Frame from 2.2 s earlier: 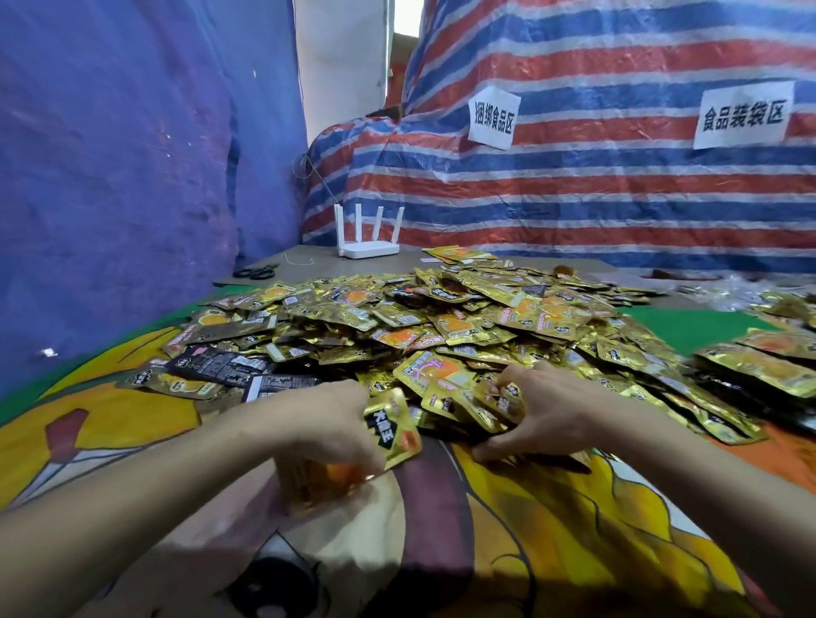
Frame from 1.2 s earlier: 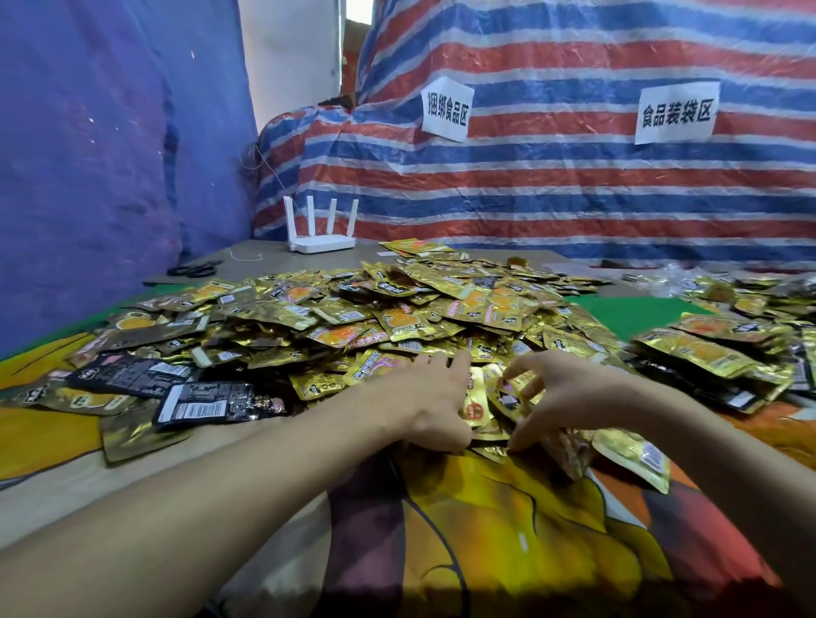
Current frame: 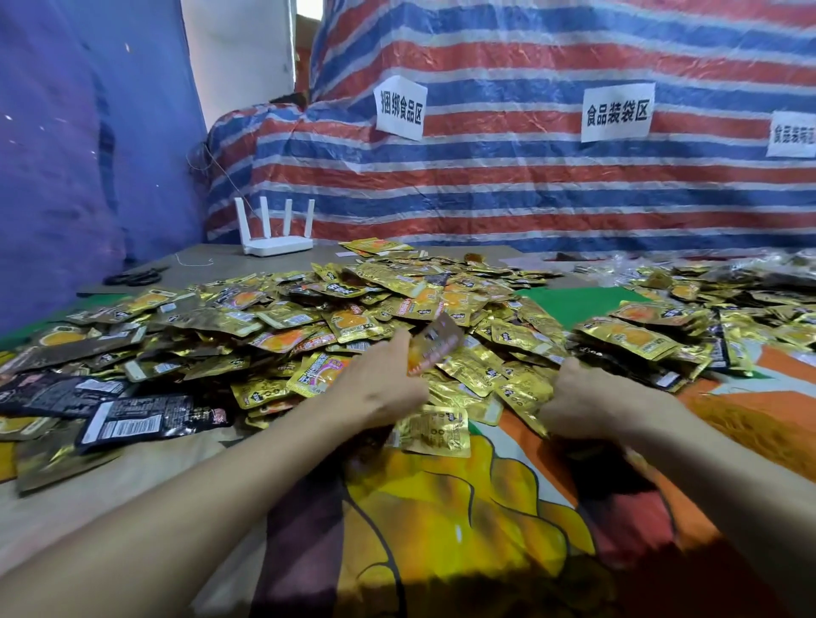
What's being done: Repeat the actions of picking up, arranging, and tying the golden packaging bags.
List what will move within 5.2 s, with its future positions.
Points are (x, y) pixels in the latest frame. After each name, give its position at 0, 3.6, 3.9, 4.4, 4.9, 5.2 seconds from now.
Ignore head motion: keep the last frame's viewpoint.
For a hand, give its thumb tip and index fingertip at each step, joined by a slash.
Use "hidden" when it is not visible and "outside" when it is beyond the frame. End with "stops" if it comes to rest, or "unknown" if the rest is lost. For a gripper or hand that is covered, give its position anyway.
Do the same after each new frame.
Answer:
bundle of golden snack packets: (427, 354) (384, 359) (403, 373) (433, 371) (496, 418) (480, 405)
single golden snack packet: hidden (465, 471) (452, 437) (473, 403) stops
left hand: (411, 388)/(412, 357) (407, 351)/(390, 322) (437, 361)/(409, 317) (468, 368)/(458, 321) (493, 438)/(539, 376) (481, 423)/(520, 356)
right hand: (539, 411)/(565, 380) (364, 413)/(395, 320) (453, 481)/(466, 447) (477, 396)/(464, 362) (709, 414)/(679, 418) (725, 410)/(701, 418)

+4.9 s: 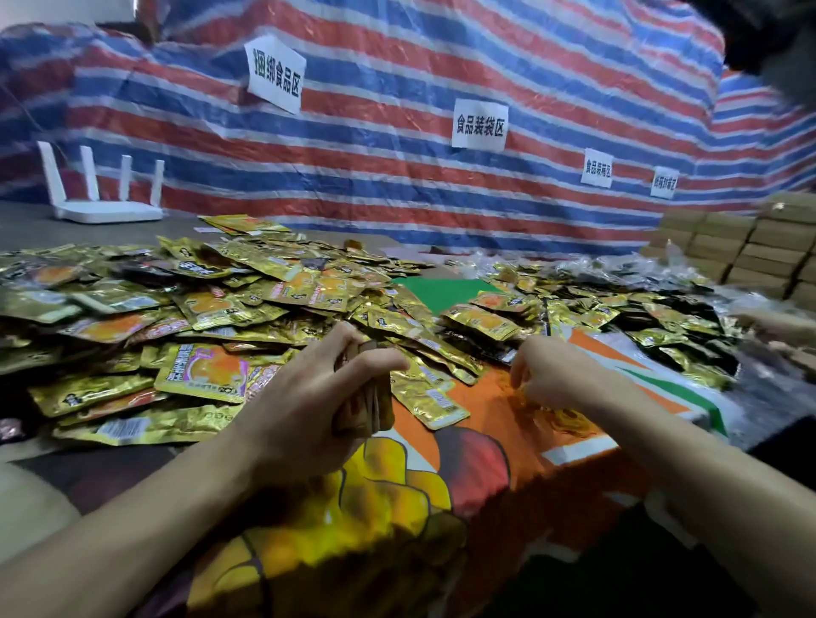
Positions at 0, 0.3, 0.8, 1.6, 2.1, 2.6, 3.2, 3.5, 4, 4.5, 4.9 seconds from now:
bundle of golden snack packets: (367, 398) (352, 387) (332, 373) (285, 362) (247, 364) (258, 372) (275, 376) (272, 377) (273, 369) (264, 377) (241, 368)
yellow rubber band: hidden hidden hidden hidden hidden hidden hidden (530, 370) (365, 333) (303, 342) (287, 350)
left hand: (364, 418)/(406, 355) (353, 404)/(390, 338) (342, 389)/(368, 324) (313, 352)/(322, 292) (274, 337)/(272, 313) (279, 351)/(283, 324) (299, 357)/(317, 303) (298, 362)/(317, 304) (299, 360)/(316, 306) (299, 351)/(318, 313) (268, 337)/(284, 305)
right hand: (535, 381)/(516, 386) (545, 378)/(530, 385) (530, 377)/(524, 375) (349, 315)/(346, 296) (304, 325)/(306, 305) (451, 353)/(452, 348) (527, 369)/(528, 372) (531, 366)/(537, 368) (363, 326)/(366, 340) (298, 333)/(305, 342) (287, 344)/(295, 369)

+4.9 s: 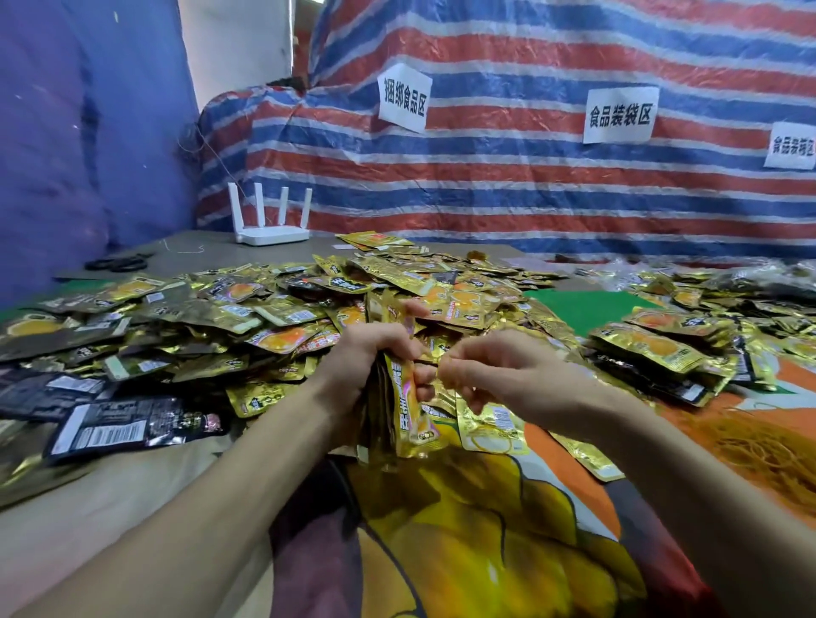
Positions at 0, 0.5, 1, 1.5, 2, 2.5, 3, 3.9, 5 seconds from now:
bundle of golden snack packets: (395, 389) (402, 393) (395, 386) (403, 400) (379, 344) (377, 337) (381, 341) (382, 356) (452, 372)
yellow rubber band: (436, 372) (447, 349) (451, 363) (463, 348) (403, 364) (393, 347) (409, 340) hidden hidden
left hand: (422, 359)/(435, 325) (435, 363)/(457, 329) (423, 356)/(444, 322) (435, 378)/(436, 361) (404, 333)/(390, 288) (374, 293)/(345, 281) (381, 296)/(372, 313) (383, 294)/(373, 309) (448, 311)/(442, 300)
right hand: (438, 366)/(444, 392) (454, 335)/(453, 352) (500, 340)/(503, 353) (449, 356)/(431, 315) (377, 403)/(388, 341) (352, 394)/(384, 320) (375, 371)/(397, 322) (378, 393)/(395, 356) (428, 392)/(475, 381)

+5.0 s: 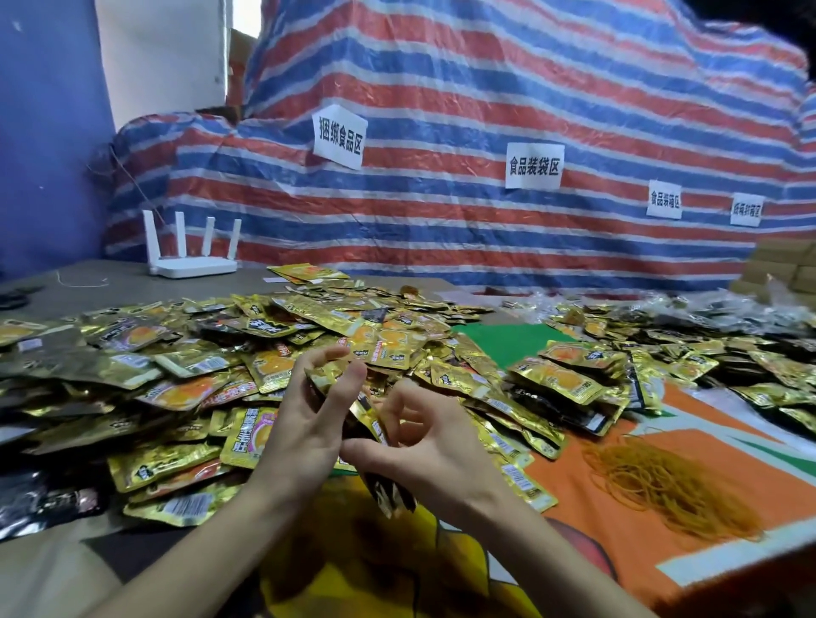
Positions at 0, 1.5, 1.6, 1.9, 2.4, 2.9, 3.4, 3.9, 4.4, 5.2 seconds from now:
bundle of golden snack packets: (363, 427) (585, 363) stops
bundle of golden snack packets: hidden hidden hidden hidden hidden hidden (326, 418) (324, 382) (288, 339) (358, 374)
left hand: (359, 364)/(359, 348) (365, 415)/(373, 399) (347, 420)/(355, 402) (308, 409)/(318, 395) (255, 519)/(309, 424) (329, 427)/(322, 405) (301, 454)/(312, 414) (327, 386)/(307, 398) (276, 300)/(287, 323) (351, 371)/(334, 357)
right hand: (340, 449)/(390, 432) (395, 477)/(393, 468) (388, 489)/(389, 482) (373, 492)/(380, 494) (355, 438)/(415, 405) (357, 443)/(386, 426) (373, 460)/(360, 410) (398, 421)/(398, 410) (428, 427)/(436, 422) (369, 324)/(350, 338)

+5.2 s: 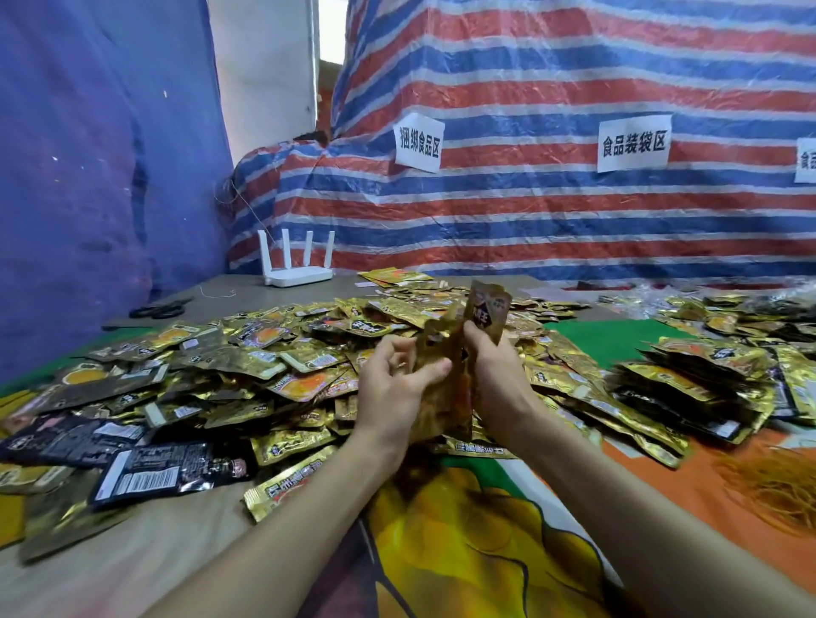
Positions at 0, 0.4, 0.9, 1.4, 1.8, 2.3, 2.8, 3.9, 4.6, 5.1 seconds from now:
bundle of golden snack packets: (453, 370) (478, 350) (460, 350) (459, 357) (449, 385) (442, 382) (439, 398) (451, 385) (432, 389) (437, 402)
left hand: (447, 366)/(430, 353) (472, 403)/(446, 364) (450, 381)/(450, 369) (469, 414)/(463, 371) (477, 443)/(453, 388) (465, 440)/(440, 367) (467, 449)/(451, 381) (467, 422)/(435, 373) (444, 432)/(417, 320) (450, 441)/(439, 387)
right hand: (461, 321)/(444, 335) (455, 364)/(455, 354) (416, 368)/(421, 340) (403, 370)/(420, 332) (396, 394)/(412, 399) (393, 417)/(406, 364) (397, 419)/(405, 357) (440, 355)/(415, 369) (408, 397)/(393, 372) (466, 340)/(385, 376)

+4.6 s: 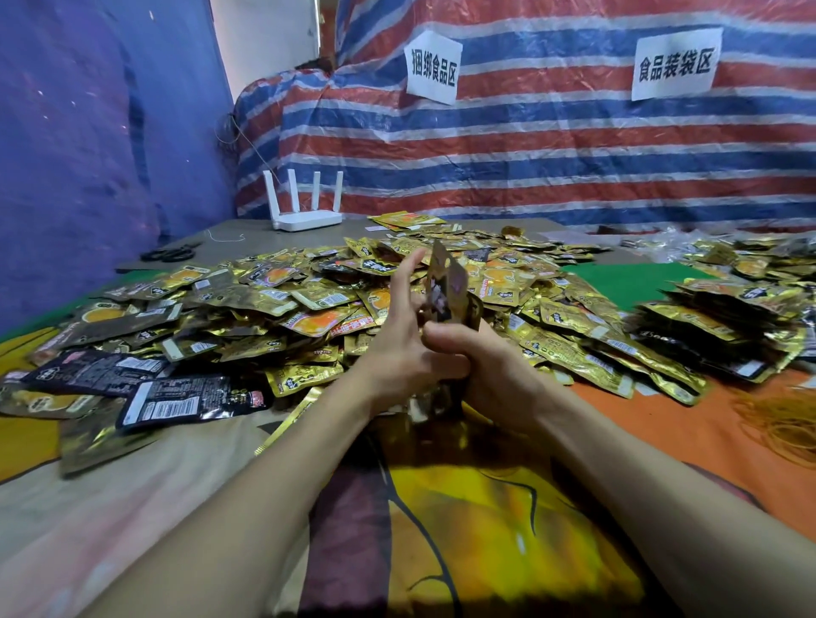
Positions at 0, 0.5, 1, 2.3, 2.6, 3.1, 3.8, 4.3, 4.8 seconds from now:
bundle of golden snack packets: (446, 325) (452, 338) (436, 320) (406, 319) (407, 329) (417, 326) (396, 334) (416, 324) (384, 308)
yellow rubber band: hidden hidden (497, 437) (444, 334) (451, 333) (452, 336) (461, 339) (478, 298) (409, 334)
left hand: (458, 367)/(431, 254) (465, 377)/(454, 325) (459, 355)/(445, 308) (436, 333)/(442, 319) (437, 340)/(448, 330) (447, 344)/(454, 338) (425, 330)/(445, 315) (443, 335)/(455, 326) (406, 291)/(412, 296)
right hand: (422, 332)/(406, 309) (484, 272)/(399, 311) (489, 432)/(484, 420) (448, 328)/(448, 331) (455, 324)/(455, 325) (456, 328)/(458, 329) (467, 335)/(469, 338) (468, 305)/(455, 264) (385, 371)/(399, 307)

